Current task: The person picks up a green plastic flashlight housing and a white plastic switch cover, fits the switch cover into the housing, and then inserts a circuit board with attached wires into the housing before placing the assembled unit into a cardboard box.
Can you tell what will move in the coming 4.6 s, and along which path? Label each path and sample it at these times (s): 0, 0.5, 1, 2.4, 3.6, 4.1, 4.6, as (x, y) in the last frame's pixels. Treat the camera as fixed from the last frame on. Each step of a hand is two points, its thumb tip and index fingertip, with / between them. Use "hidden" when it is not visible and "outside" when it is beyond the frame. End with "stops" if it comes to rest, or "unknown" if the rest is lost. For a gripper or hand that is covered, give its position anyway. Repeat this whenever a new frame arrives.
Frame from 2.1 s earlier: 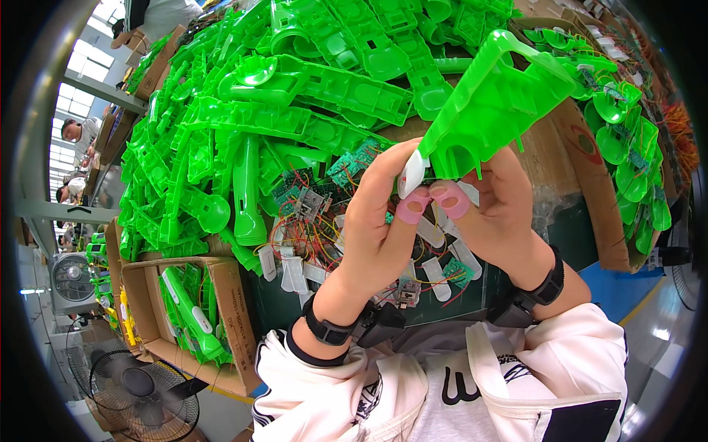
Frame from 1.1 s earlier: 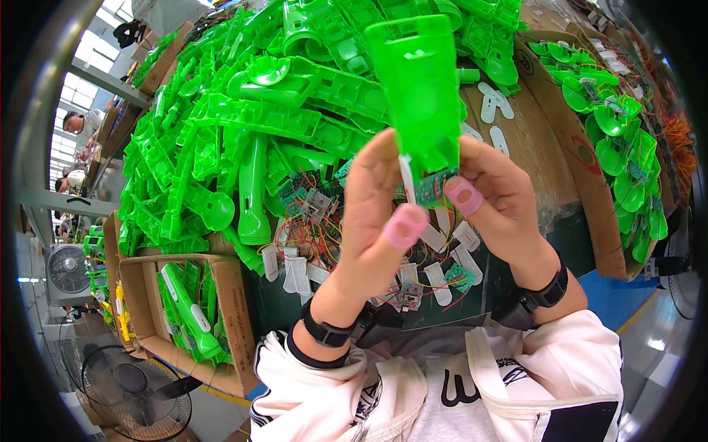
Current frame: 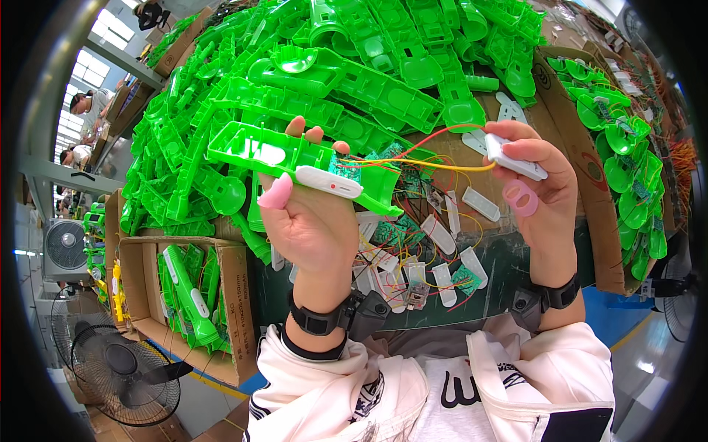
green flashlight housing with white switch cover: (297, 161) (375, 159) (434, 189) (451, 190) (466, 262) (496, 242) (484, 244)
circuit board wired to a white panel: (346, 169) (530, 198) (532, 151) (468, 146) (432, 173) (438, 170) (440, 158)
left hand: (276, 182)/(261, 124) (369, 164)/(356, 109) (435, 200)/(435, 141) (461, 230)/(461, 167) (431, 183)/(428, 163) (439, 186)/(435, 157) (433, 180)/(442, 155)
right hand: (506, 181)/(507, 147) (553, 154)/(528, 131) (555, 141)/(519, 116) (498, 162)/(501, 148) (476, 171)/(466, 156) (469, 169)/(455, 155) (458, 181)/(447, 164)

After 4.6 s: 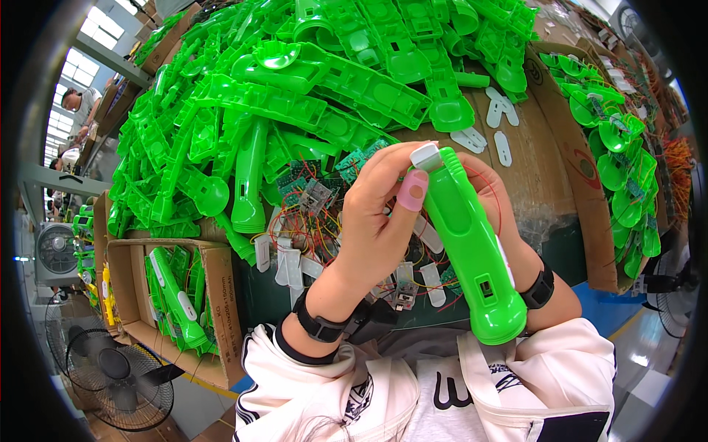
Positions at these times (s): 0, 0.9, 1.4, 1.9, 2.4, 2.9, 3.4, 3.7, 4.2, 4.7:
green flashlight housing with white switch cover: (471, 243) (435, 242) (435, 254) (431, 258) (428, 252) (429, 253) (429, 260) (426, 265) (429, 249) (444, 185)
circuit board wired to a white panel: (426, 156) (442, 171) (446, 183) (443, 189) (442, 172) (449, 173) (445, 173) (443, 174) (450, 156) (473, 133)
left hand: (418, 179)/(428, 152) (426, 182)/(428, 160) (432, 193)/(438, 172) (427, 196)/(431, 178) (431, 189)/(430, 162) (436, 195)/(431, 170) (432, 188)/(432, 176) (428, 187)/(429, 179) (443, 192)/(423, 154) (453, 218)/(426, 143)
right hand: (444, 179)/(434, 162) (447, 181)/(447, 161) (451, 188)/(449, 171) (447, 193)/(447, 181) (456, 183)/(448, 166) (458, 185)/(453, 160) (450, 177)/(446, 165) (447, 177)/(446, 168) (465, 154)/(465, 137) (486, 147)/(491, 132)

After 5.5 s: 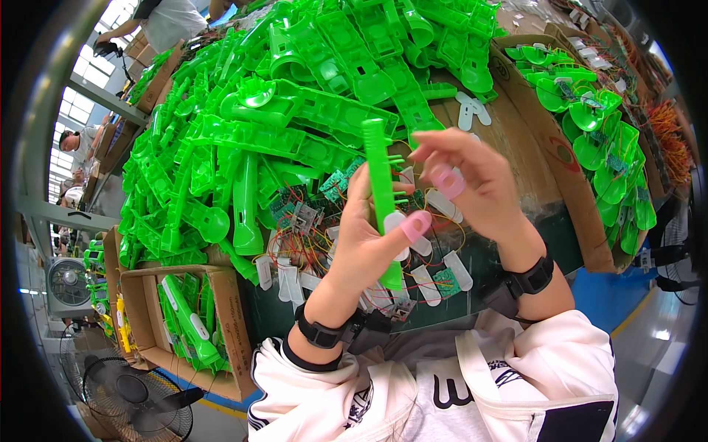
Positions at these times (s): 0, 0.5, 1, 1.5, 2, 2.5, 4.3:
green flashlight housing with white switch cover: (383, 199) (362, 177) (391, 149) (389, 149) (354, 152) (331, 162) (354, 165)
circuit board wired to a white panel: (403, 206) (387, 212) (401, 188) (403, 194) (381, 202) (380, 215) (459, 128)
left hand: (417, 215)/(388, 160) (327, 182)/(372, 153) (380, 190)/(374, 147) (400, 194)/(396, 163) (385, 216)/(383, 162) (341, 218)/(361, 173) (334, 215)/(368, 162)
right hand: (437, 175)/(424, 137) (396, 228)/(399, 196) (407, 209)/(410, 173) (405, 213)/(408, 184) (403, 214)/(403, 181) (394, 232)/(389, 201) (470, 141)/(470, 120)

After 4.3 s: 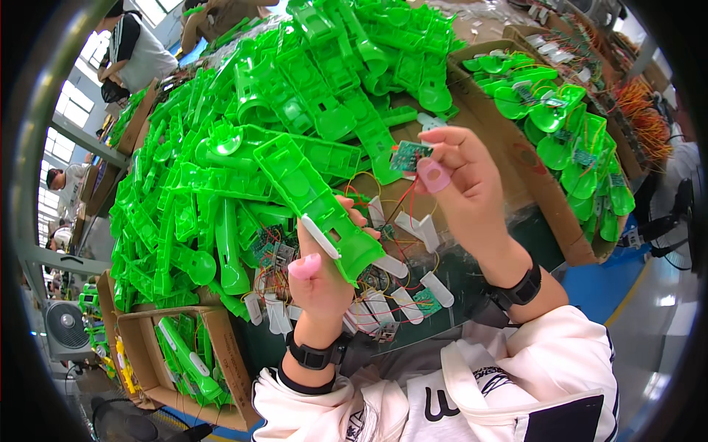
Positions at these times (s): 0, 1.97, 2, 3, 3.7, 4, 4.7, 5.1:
green flashlight housing with white switch cover: (317, 206) (263, 224) (263, 225) (282, 202) (294, 200) (265, 222) (263, 220) (263, 228)
circuit board wired to a white panel: (427, 301) (427, 298) (427, 295) (371, 213) (395, 214) (389, 210) (370, 218) (365, 214)
left hand: (303, 255)/(332, 200) (259, 253)/(271, 191) (265, 252)/(272, 191) (357, 227)/(335, 207) (355, 228)/(345, 206) (357, 244)/(328, 207) (359, 236)/(332, 214) (354, 227)/(337, 220)
right hand: (422, 168)/(421, 147) (436, 303)/(431, 286) (437, 299)/(430, 282) (384, 194)/(363, 199) (410, 211)/(395, 193) (413, 207)/(397, 176) (388, 215)/(384, 207) (383, 210)/(380, 208)

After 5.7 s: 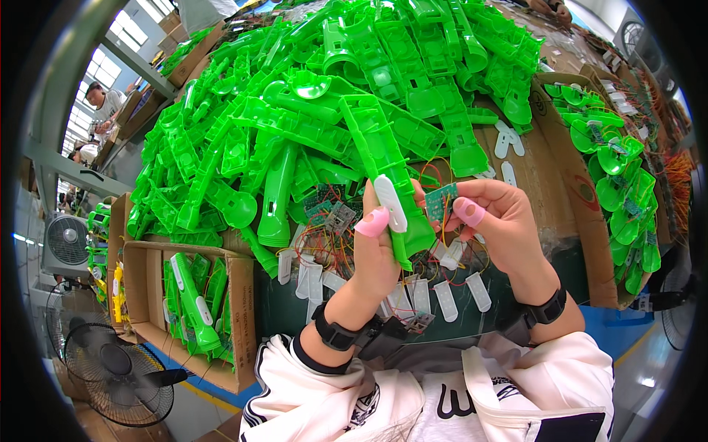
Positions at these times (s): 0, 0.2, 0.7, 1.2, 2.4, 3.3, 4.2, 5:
green flashlight housing with white switch cover: (384, 175) (388, 171) (412, 160) (415, 164) (418, 166) (426, 173) (418, 162) (464, 158)
circuit board wired to a white panel: (440, 202) (433, 207) (433, 211) (428, 215) (433, 226) (435, 232) (421, 221) (442, 200)
left hand: (365, 199)/(414, 185) (377, 208)/(416, 185) (399, 219)/(388, 146) (427, 212)/(397, 153) (451, 237)/(403, 162) (445, 238)/(432, 178) (434, 221)/(422, 177) (439, 214)/(434, 173)
right hand: (465, 200)/(454, 189) (455, 209)/(444, 196) (450, 217)/(441, 208) (443, 221)/(440, 216) (457, 217)/(453, 220) (454, 232)/(445, 223) (445, 223)/(437, 204) (460, 200)/(452, 179)

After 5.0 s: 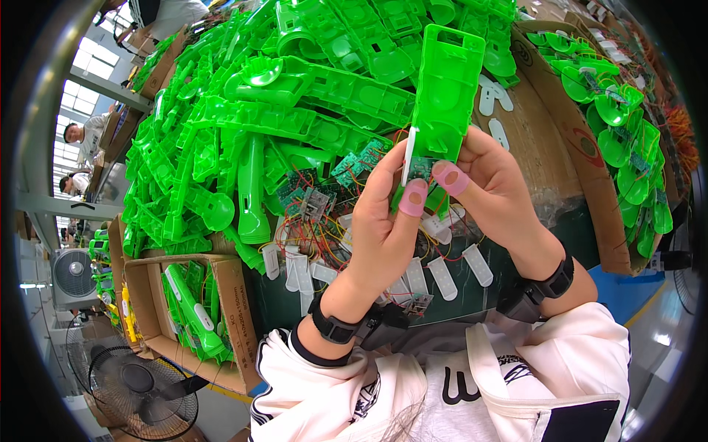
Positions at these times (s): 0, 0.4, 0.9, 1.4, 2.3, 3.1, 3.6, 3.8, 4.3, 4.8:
green flashlight housing with white switch cover: (441, 119) (455, 121) (446, 119) (453, 124) (305, 184) (280, 182) (412, 173) (417, 176) (426, 192) (443, 183)
circuit board wired to a white panel: (423, 170) (428, 175) (426, 171) (402, 185) (351, 213) (317, 191) (450, 137) (459, 121) (432, 149) (429, 164)
left hand: (420, 186)/(411, 141) (423, 188)/(414, 149) (423, 189)/(415, 150) (360, 186)/(387, 211) (268, 186)/(295, 128) (249, 190)/(262, 145) (419, 192)/(404, 131) (429, 204)/(408, 131) (441, 223)/(402, 139) (442, 199)/(444, 176)
right hand: (442, 168)/(431, 144) (439, 175)/(436, 146) (444, 163)/(433, 136) (484, 138)/(438, 119) (423, 249)/(392, 197) (509, 165)/(508, 105) (494, 148)/(455, 122) (492, 136)/(474, 112) (467, 157)/(468, 138) (471, 140)/(473, 133)

